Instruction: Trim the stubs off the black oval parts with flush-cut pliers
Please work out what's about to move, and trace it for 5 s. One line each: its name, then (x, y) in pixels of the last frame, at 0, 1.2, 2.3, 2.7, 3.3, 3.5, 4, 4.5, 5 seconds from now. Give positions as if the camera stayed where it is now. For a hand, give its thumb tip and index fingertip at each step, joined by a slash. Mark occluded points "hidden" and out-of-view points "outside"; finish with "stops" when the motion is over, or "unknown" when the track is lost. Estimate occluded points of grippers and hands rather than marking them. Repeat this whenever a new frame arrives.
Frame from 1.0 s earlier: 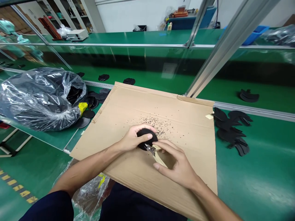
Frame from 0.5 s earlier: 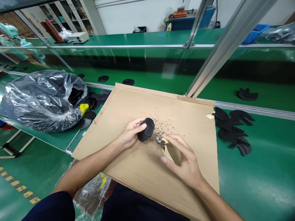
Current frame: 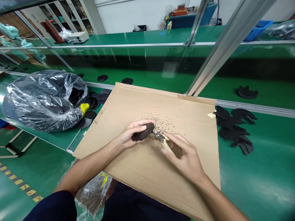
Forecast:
cream-handled flush-cut pliers: (164, 141) (170, 137) (164, 143) (163, 142) (168, 139) (170, 137) (176, 136) (163, 148) (158, 153)
stack of black oval parts: (143, 132) (149, 142) (146, 132) (146, 133) (142, 135) (149, 144) (150, 130) (157, 133) (152, 137)
left hand: (148, 127)/(155, 122) (154, 136)/(159, 129) (148, 132)/(151, 126) (149, 133)/(151, 127) (147, 133)/(151, 127) (152, 140)/(159, 128) (152, 130)/(147, 127) (153, 135)/(154, 132) (154, 137)/(153, 137)
right hand: (162, 147)/(161, 132) (169, 138)/(169, 128) (163, 144)/(161, 133) (164, 145)/(161, 134) (167, 140)/(166, 131) (169, 137)/(170, 128) (170, 140)/(170, 128) (160, 153)/(159, 136) (161, 155)/(158, 144)

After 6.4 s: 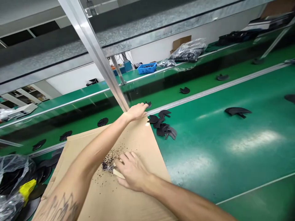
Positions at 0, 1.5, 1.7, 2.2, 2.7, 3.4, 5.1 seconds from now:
cream-handled flush-cut pliers: (115, 171) (118, 172) (112, 171) (110, 171) (118, 161) (113, 159) hidden
stack of black oval parts: (147, 105) (140, 117) (108, 141) (107, 156) (113, 151) (109, 150) (116, 149)
left hand: (145, 113)/(147, 108) (137, 115)/(133, 110) (106, 141)/(103, 133) (103, 159)/(106, 151) (104, 157)/(109, 150) (26, 197)/(31, 191) (110, 151)/(112, 143)
right hand: (117, 177)/(115, 165) (118, 178)/(116, 166) (113, 180)/(109, 165) (105, 179)/(105, 165) (113, 168)/(114, 157) (107, 166)/(109, 155) unknown

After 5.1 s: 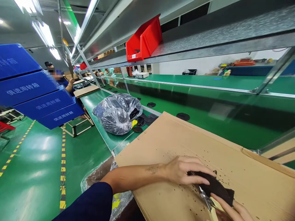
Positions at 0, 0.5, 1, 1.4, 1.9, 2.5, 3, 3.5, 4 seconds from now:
cream-handled flush-cut pliers: hidden (205, 217) (206, 219) outside outside outside (204, 220) outside outside
stack of black oval parts: (213, 187) (206, 188) (204, 188) (204, 192) (200, 191) (198, 191) (197, 192) (198, 188) (199, 192)
left hand: (212, 185)/(214, 176) (206, 185)/(213, 178) (206, 189)/(212, 183) (205, 193)/(224, 192) (213, 206)/(221, 197) (209, 201)/(220, 197) (206, 200)/(218, 201) (210, 202)/(215, 195) (209, 202)/(221, 200)

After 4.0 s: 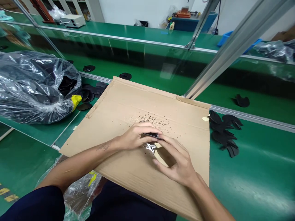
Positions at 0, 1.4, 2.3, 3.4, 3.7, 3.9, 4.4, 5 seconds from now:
cream-handled flush-cut pliers: (155, 152) (153, 155) (153, 153) (152, 154) (153, 153) (153, 153) (160, 152) (158, 159)
stack of black oval parts: (150, 135) (150, 141) (148, 137) (150, 139) (150, 139) (151, 138) (156, 132) (162, 142)
left hand: (157, 139)/(164, 134) (155, 143)/(167, 137) (157, 141)/(164, 131) (157, 143)/(160, 138) (157, 145)/(159, 141) (156, 145)/(157, 140) (153, 134)/(158, 131) (145, 130)/(157, 136)
right hand: (155, 155)/(155, 140) (153, 158)/(152, 143) (153, 158)/(152, 140) (153, 157)/(152, 144) (154, 156)/(152, 143) (154, 156)/(153, 143) (157, 155)/(158, 138) (156, 163)/(154, 143)

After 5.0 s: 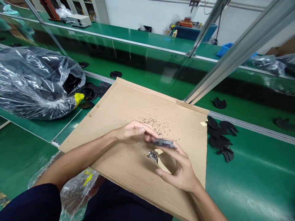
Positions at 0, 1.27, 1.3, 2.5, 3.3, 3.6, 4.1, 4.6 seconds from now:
cream-handled flush-cut pliers: (158, 160) (168, 167) (169, 168) (164, 143) (169, 138) (164, 140) (159, 143) (162, 140)
stack of black oval parts: (162, 143) (157, 146) (155, 147) (155, 130) (152, 120) (149, 119) (149, 119) (151, 121)
left hand: (148, 131)/(158, 137) (152, 147)/(169, 134) (152, 149)/(170, 134) (154, 133)/(160, 124) (153, 121)/(151, 118) (150, 117)/(149, 117) (151, 117)/(149, 116) (152, 124)/(153, 116)
right hand: (156, 164)/(155, 144) (174, 183)/(155, 157) (177, 184)/(156, 158) (161, 147)/(162, 134) (165, 142)/(167, 131) (161, 144)/(164, 132) (158, 146)/(160, 135) (160, 143)/(163, 132)

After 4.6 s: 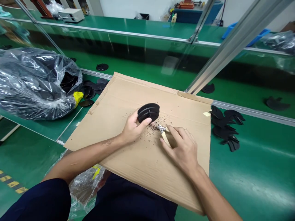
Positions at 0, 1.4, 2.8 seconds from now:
cream-handled flush-cut pliers: (164, 133) (162, 137) (157, 144)
stack of black oval parts: (148, 113) (151, 72) (139, 76)
left hand: (152, 118)/(153, 109) (152, 75)/(154, 72) (201, 85)/(198, 85)
right hand: (162, 136)/(165, 125) (162, 142)/(163, 131) (156, 148)/(158, 137)

